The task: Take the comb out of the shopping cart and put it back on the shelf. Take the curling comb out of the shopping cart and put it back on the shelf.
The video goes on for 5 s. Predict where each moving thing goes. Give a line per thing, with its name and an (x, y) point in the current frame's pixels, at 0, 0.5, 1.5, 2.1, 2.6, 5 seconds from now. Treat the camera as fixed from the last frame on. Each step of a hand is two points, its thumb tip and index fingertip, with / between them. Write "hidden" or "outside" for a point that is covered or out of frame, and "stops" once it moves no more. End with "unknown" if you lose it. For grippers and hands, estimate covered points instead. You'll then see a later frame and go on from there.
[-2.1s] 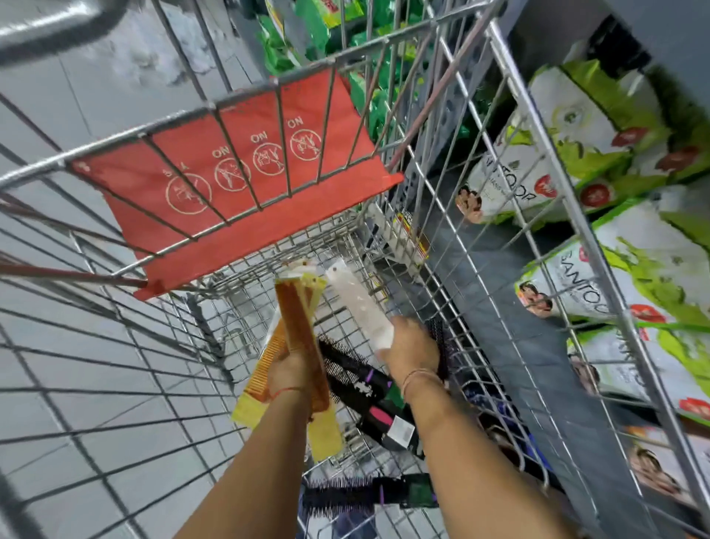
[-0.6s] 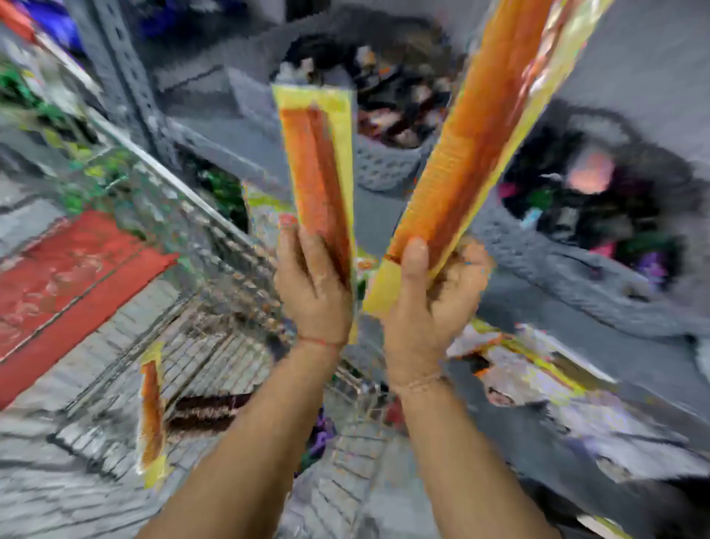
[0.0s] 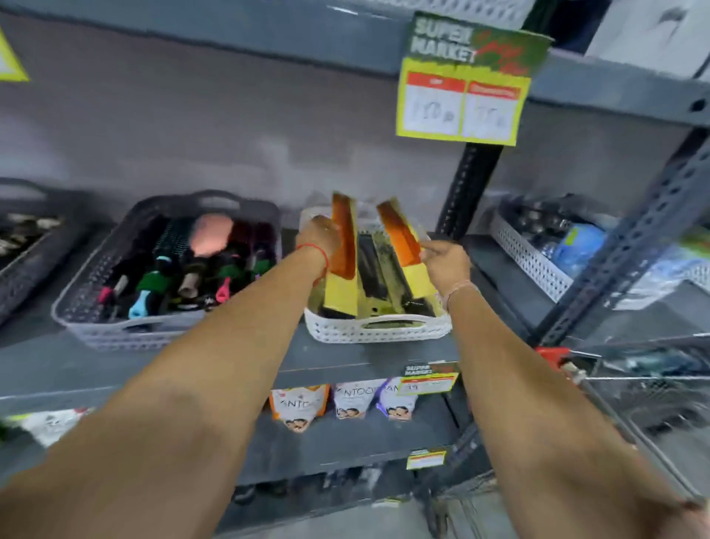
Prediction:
orange comb in yellow packet: (343, 253) (334, 274) hidden hidden hidden (321, 271)
orange comb in yellow packet: (404, 247) (406, 269) hidden hidden hidden (384, 273)
round brush with purple handle: outside outside outside outside outside (180, 267)
round brush with purple handle: outside outside outside outside outside (242, 258)
left hand: (333, 220)/(335, 219) (335, 270)/(326, 249) outside outside outside (173, 278)/(155, 275)
right hand: (423, 256)/(417, 248) (430, 282)/(429, 282) outside outside outside (247, 273)/(258, 257)

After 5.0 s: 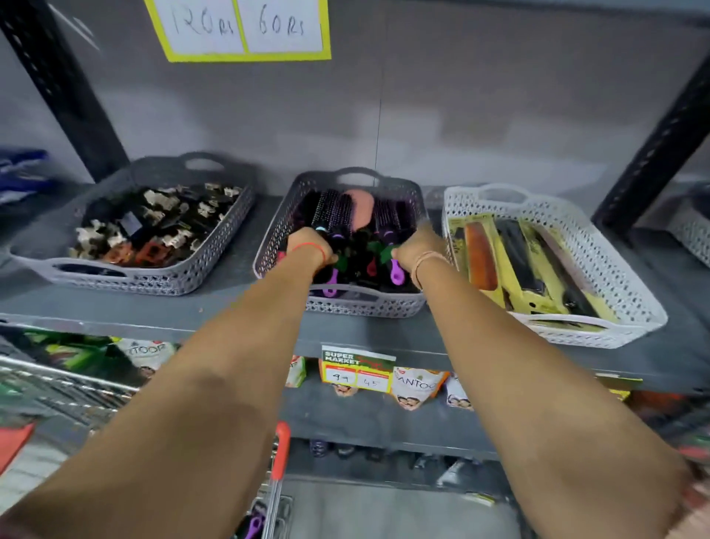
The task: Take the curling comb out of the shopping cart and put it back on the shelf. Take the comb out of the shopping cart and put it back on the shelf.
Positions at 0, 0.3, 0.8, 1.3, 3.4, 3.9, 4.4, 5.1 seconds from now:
round brush with pink handle: outside outside outside outside (314, 200) (403, 230) (399, 231) hidden
round brush with purple handle: outside outside outside outside (206, 218) (339, 225) (323, 227) hidden
left hand: (333, 249)/(315, 245) (324, 232)/(309, 221) (37, 393)/(56, 414) outside (249, 228)/(229, 227) (336, 231)/(327, 230) (317, 227)/(306, 221) (24, 370)/(34, 378)
right hand: (402, 251)/(410, 236) (394, 246)/(401, 231) (46, 373)/(72, 362) outside/(180, 537) (321, 218)/(339, 210) (409, 234)/(410, 233) (403, 241)/(415, 222) (23, 397)/(24, 373)

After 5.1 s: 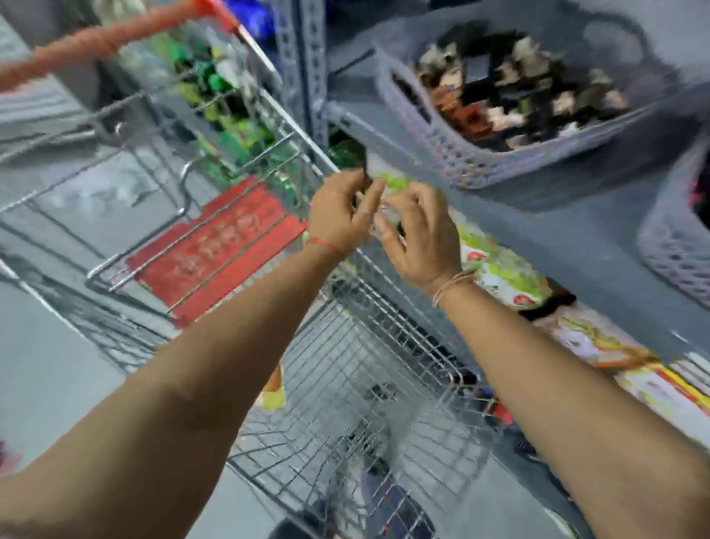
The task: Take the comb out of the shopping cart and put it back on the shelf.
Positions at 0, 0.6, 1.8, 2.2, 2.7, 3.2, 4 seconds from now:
orange comb in yellow packet: (272, 383) (273, 351) (346, 328) (347, 329) (340, 314) (636, 445) outside
orange comb in white-backed packet: hidden hidden (297, 324) (274, 340) (273, 334) (450, 222) outside
left hand: (375, 186)/(369, 196) (271, 349)/(264, 357) (313, 354)/(294, 354) (282, 358)/(271, 377) (298, 375)/(284, 369) (454, 331)/(471, 348) outside
right hand: (380, 214)/(388, 192) (334, 318)/(337, 303) (357, 350)/(374, 338) (358, 350)/(376, 343) (373, 347)/(380, 345) (599, 300)/(599, 297) outside

